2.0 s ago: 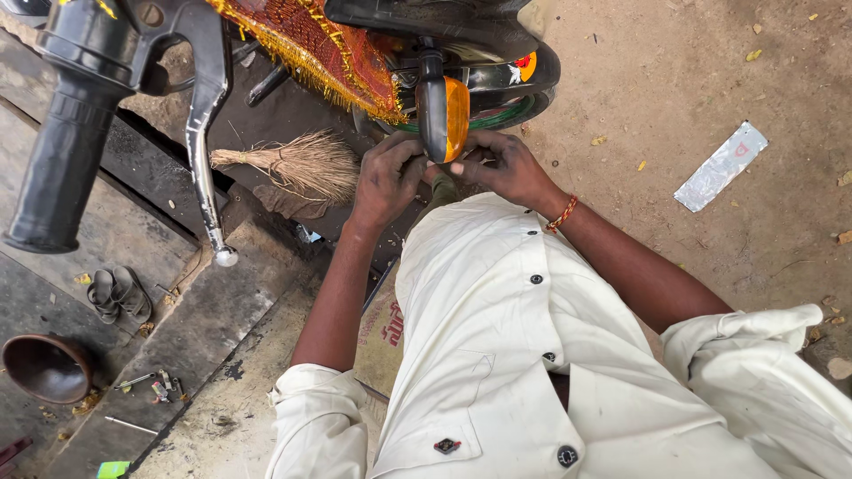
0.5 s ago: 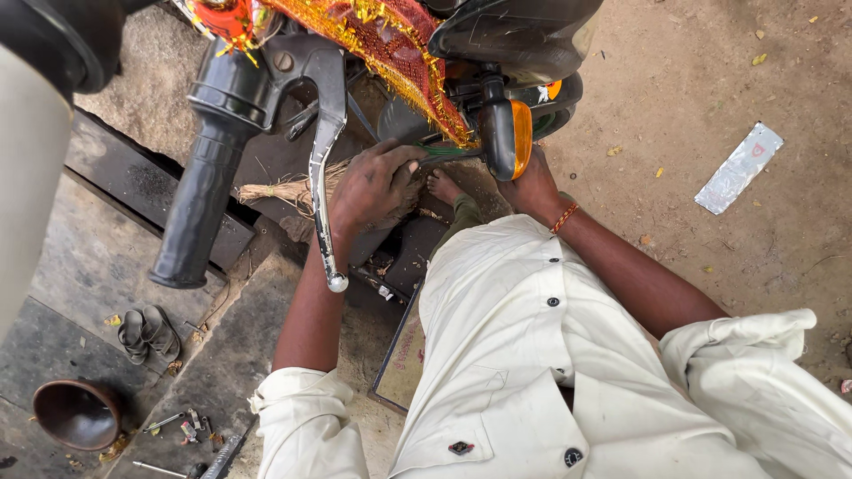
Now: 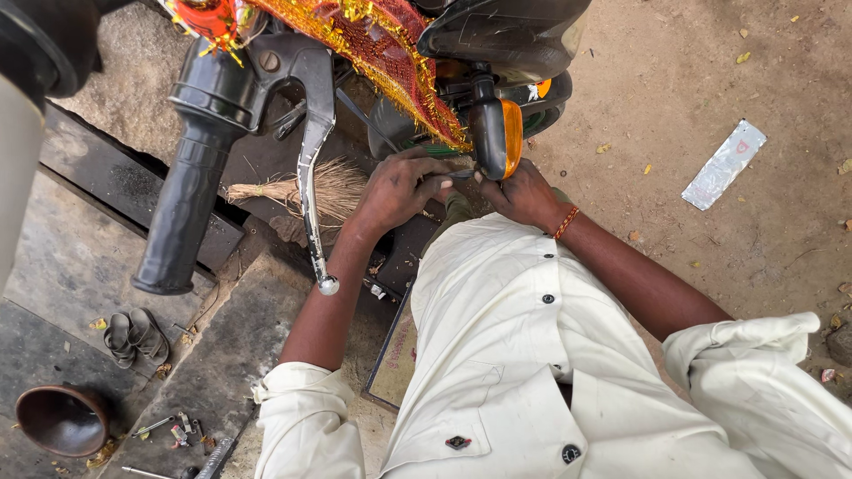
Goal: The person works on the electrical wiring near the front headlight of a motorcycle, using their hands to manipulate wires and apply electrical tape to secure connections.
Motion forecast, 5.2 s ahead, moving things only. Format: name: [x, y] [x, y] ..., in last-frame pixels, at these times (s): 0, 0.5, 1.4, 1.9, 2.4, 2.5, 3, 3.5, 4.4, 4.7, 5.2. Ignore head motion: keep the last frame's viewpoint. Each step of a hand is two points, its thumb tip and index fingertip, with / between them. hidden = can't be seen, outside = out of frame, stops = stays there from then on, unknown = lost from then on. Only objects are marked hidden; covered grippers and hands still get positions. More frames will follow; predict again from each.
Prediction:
black cable: [389, 141] [387, 139] [392, 136] [400, 140] [383, 115] [374, 112] [401, 129] [422, 133] [412, 135] [407, 135] [397, 139]
left hand: [450, 186]/[447, 168] [446, 180]/[446, 171] [453, 180]/[450, 164] [454, 182]/[455, 169] [422, 174]/[435, 151] [422, 173]/[437, 150] [428, 186]/[444, 163] [449, 182]/[445, 173] [453, 163]/[453, 165] [446, 166]/[449, 154] [423, 190]/[431, 160]
right hand: [479, 183]/[485, 180] [461, 180]/[467, 169] [469, 176]/[474, 166] [461, 187]/[465, 167] [478, 181]/[476, 166] [483, 185]/[473, 166] [494, 187]/[489, 171] [485, 176]/[482, 164] [482, 179]/[478, 167] [461, 187]/[463, 173] [465, 184]/[469, 172]

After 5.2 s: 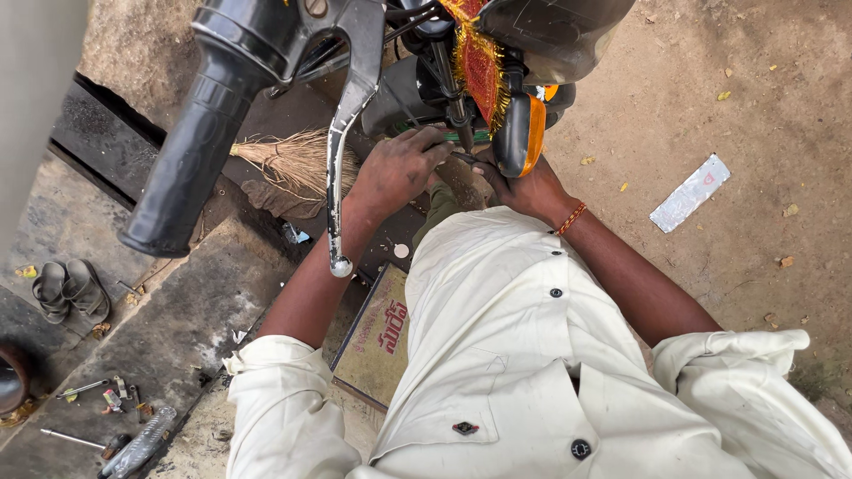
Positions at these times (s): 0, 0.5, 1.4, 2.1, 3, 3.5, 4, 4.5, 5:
black cable: [413, 118] [459, 146] [440, 160] hidden [437, 138] [425, 128] stops
left hand: [434, 176]/[448, 146] [440, 159]/[435, 143] [440, 148]/[434, 138] [409, 143]/[410, 135] [434, 148]/[433, 133] [422, 135]/[421, 132] [427, 126]/[415, 116] [432, 146]/[429, 128] [435, 146]/[427, 128]
right hand: [476, 174]/[480, 162] [491, 163]/[487, 152] [437, 173]/[438, 165] [485, 149]/[487, 146] [452, 128]/[449, 152] [433, 144]/[429, 129] [439, 141]/[443, 135] [438, 141]/[442, 126] [441, 133]/[444, 121]

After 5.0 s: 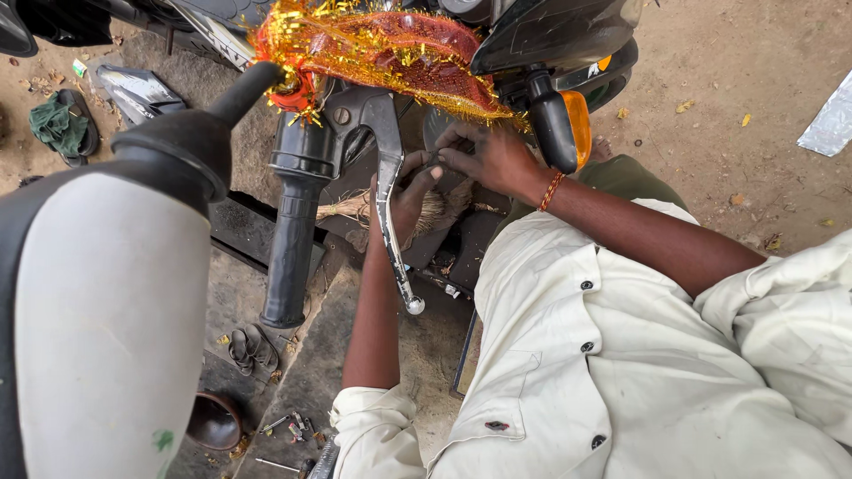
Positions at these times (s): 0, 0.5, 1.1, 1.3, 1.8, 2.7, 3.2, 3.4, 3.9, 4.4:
left hand: [440, 172]/[431, 157] [436, 178]/[440, 169] [438, 172]/[443, 162] [442, 182]/[443, 168] [434, 156]/[440, 148] [432, 158]/[425, 145] [418, 157]/[412, 152] [419, 161]/[413, 150] [425, 159]/[420, 144] [419, 156]/[416, 144]
right hand: [444, 158]/[446, 146] [446, 155]/[449, 137] [454, 156]/[454, 145] [453, 164]/[451, 153] [445, 159]/[449, 144] [450, 163]/[448, 143] [437, 168]/[433, 126] [436, 161]/[425, 136] [441, 143]/[453, 158] [435, 152]/[436, 139]

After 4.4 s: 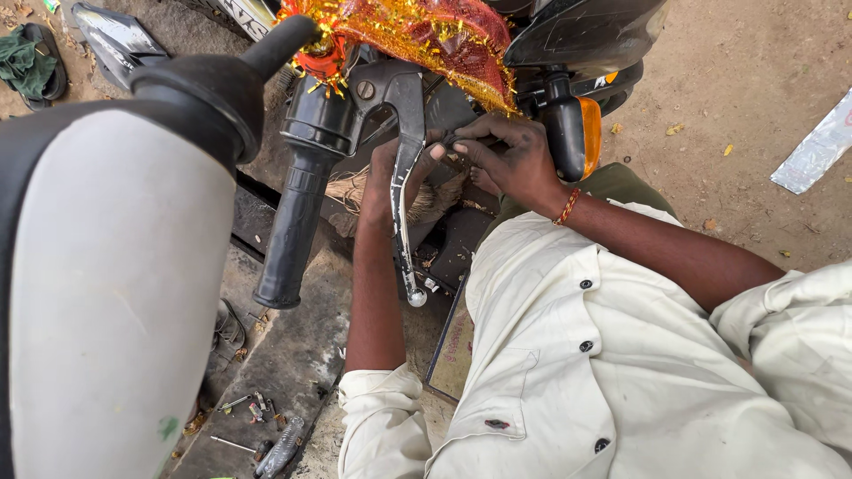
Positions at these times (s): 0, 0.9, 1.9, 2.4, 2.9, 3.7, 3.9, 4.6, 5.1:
black cable: [449, 140] [428, 165] [436, 184] [430, 192] [399, 159] [435, 153] [460, 143] [472, 148] [479, 137]
short black strip of tape: hidden hidden [450, 205] [449, 221] [440, 254] [406, 282] [396, 267] [477, 216] [495, 185]
left hand: [443, 151]/[438, 137] [436, 203]/[424, 185] [457, 221]/[453, 205] [452, 239]/[453, 229] [447, 279]/[451, 268] [403, 299]/[411, 290] [401, 289]/[407, 280] [461, 230]/[448, 217] [481, 200]/[472, 175]
right hand: [460, 149]/[463, 135] [449, 180]/[453, 170] [423, 163]/[419, 179] [414, 165]/[419, 186] [408, 171]/[410, 182] [450, 172]/[436, 180] [475, 166]/[472, 175] [500, 174]/[501, 182] [507, 165]/[509, 170]

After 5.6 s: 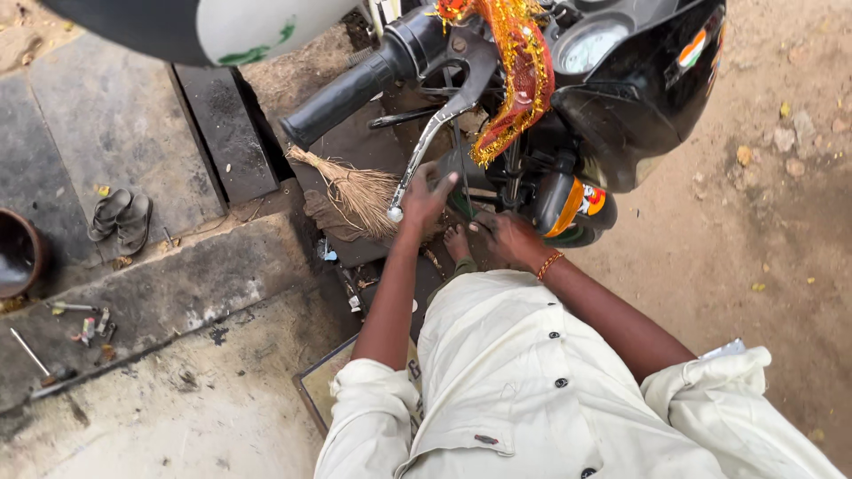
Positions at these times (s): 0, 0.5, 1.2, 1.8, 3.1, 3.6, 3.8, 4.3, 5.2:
black cable: [465, 186] hidden hidden [443, 151] [488, 164] [474, 170] [479, 165] [518, 156] [518, 156]
left hand: [451, 179]/[432, 163] [442, 131]/[449, 134] [457, 161]/[449, 156] [444, 164]/[450, 160] [474, 165]/[474, 161] [480, 147]/[484, 147] [484, 151]/[486, 150] stops
right hand: [474, 229]/[476, 221] [484, 224]/[490, 221] [454, 212]/[461, 209] [449, 214]/[452, 210] [497, 137]/[504, 131] [468, 145]/[472, 143] [474, 147]/[481, 143] [486, 154]/[486, 155] [487, 151]/[486, 153]

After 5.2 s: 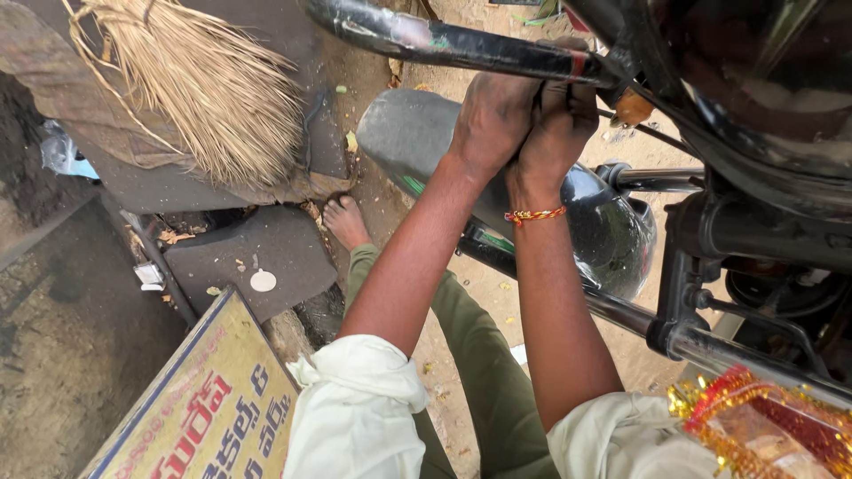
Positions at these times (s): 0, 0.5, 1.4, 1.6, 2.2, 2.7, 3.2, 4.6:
black cable: [646, 129] [631, 89] hidden hidden [623, 99] [503, 57] [480, 27] [549, 16]
left hand: [541, 78]/[557, 57] [523, 87]/[527, 65] [550, 51]/outside [561, 61]/[570, 41] [504, 96]/[523, 58] [332, 155]/[329, 147] [290, 104]/[288, 104] [453, 29]/[453, 12]
right hand: [556, 68]/[550, 72] [553, 59]/[536, 54] [665, 54]/[610, 52] [603, 26]/[577, 17] [527, 60]/[529, 51] [544, 27]/[526, 35] [526, 0]/[510, 4] [514, 24]/[499, 29]

